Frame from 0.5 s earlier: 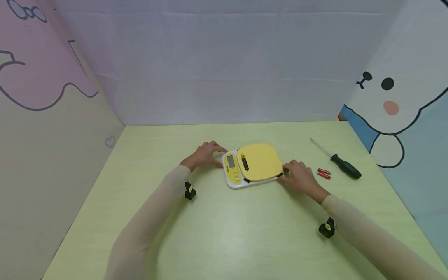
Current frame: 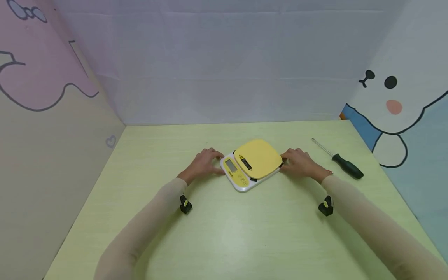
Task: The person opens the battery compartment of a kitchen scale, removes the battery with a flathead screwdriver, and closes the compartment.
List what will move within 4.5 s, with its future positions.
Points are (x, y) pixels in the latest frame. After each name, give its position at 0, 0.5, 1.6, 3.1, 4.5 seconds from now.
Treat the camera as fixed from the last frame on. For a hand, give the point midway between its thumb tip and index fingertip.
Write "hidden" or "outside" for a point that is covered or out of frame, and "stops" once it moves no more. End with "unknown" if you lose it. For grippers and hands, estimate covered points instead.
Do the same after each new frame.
left hand: (224, 165) (222, 169) (228, 156) (226, 164) (226, 168)
right hand: (278, 165) (278, 162) (268, 177) (269, 165) (267, 163)

